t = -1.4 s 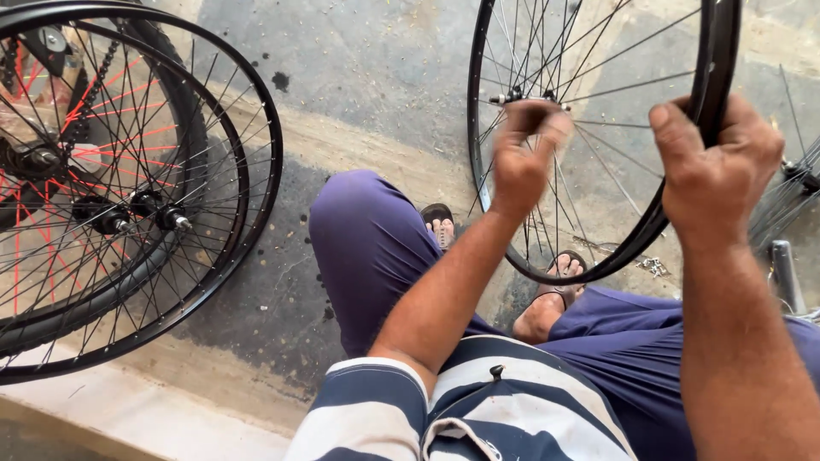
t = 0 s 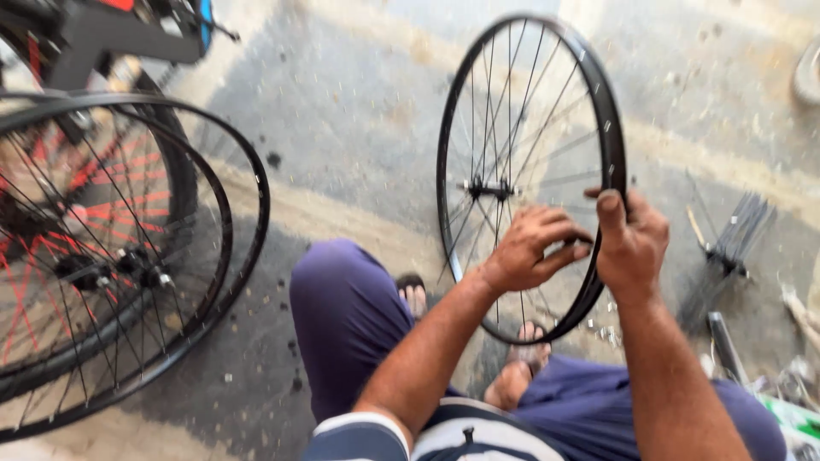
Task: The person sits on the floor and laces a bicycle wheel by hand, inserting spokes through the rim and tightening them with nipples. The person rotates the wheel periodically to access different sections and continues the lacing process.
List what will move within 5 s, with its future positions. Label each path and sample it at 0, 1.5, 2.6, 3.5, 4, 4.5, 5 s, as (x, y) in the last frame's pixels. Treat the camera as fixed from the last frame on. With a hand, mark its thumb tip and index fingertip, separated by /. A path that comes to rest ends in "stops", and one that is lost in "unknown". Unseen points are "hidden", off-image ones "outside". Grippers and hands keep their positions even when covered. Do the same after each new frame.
black spoked bicycle wheel: (523, 182) (518, 197) (521, 196) (511, 193) (514, 184) (523, 196) (519, 201)
left hand: (585, 255)/(584, 240) (556, 248)/(563, 228) (565, 248)/(560, 235) (569, 260)/(569, 245) (575, 256)/(586, 236) (588, 271)/(584, 266) (596, 285)/(602, 265)
right hand: (603, 195)/(593, 195) (588, 194)/(572, 202) (573, 262)/(578, 227) (583, 273)/(585, 232) (587, 267)/(588, 224) (601, 274)/(606, 244) (619, 289)/(624, 260)

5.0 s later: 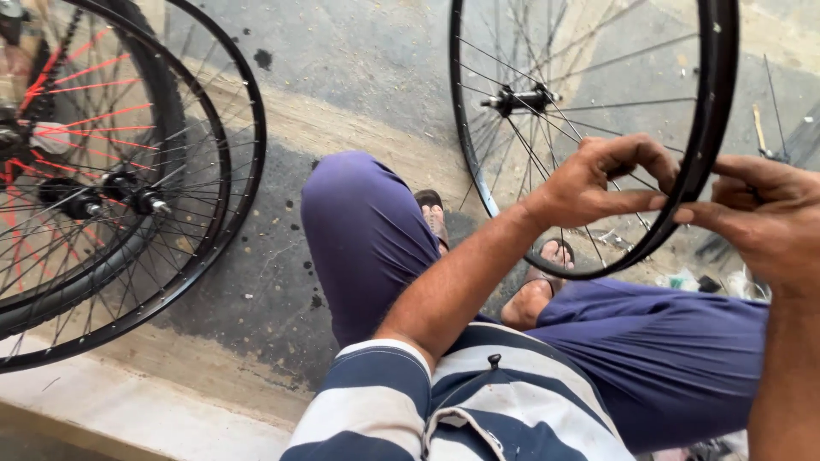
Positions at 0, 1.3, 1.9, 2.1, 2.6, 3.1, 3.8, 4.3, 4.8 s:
black spoked bicycle wheel: (570, 97) (569, 78) (568, 122) (574, 131) (578, 136) (575, 106) (568, 99) (562, 96) (562, 96)
left hand: (661, 204)/(672, 180) (643, 184)/(638, 181) outside (469, 8)/outside (475, 12)/outside outside (642, 194)/(632, 189) (648, 191)/(649, 173) (648, 183)/(644, 168)
right hand: (684, 208)/(697, 172) (674, 204)/(660, 185) (645, 280)/(641, 257) unknown

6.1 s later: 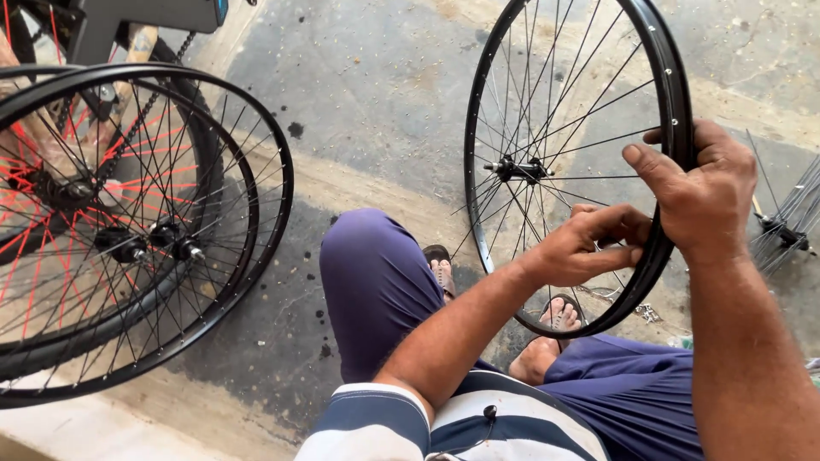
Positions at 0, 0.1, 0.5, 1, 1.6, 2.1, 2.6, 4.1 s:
black spoked bicycle wheel: (564, 164) (562, 164) (560, 165) (562, 166) (564, 162) (561, 158) stops
left hand: (641, 255)/(654, 235) (640, 255)/(653, 235) (641, 254)/(652, 237) (641, 267)/(649, 252) (645, 249)/(644, 237) (513, 186)/(496, 171) (499, 186)/(490, 182) (592, 253)/(589, 241)
right hand: (633, 147)/(651, 147) (631, 148)/(650, 148) (630, 146)/(648, 145) (635, 149)/(654, 143) (644, 137)/(665, 136) (624, 121)/(648, 117) (615, 118)/(645, 105) (679, 159)/(666, 152)

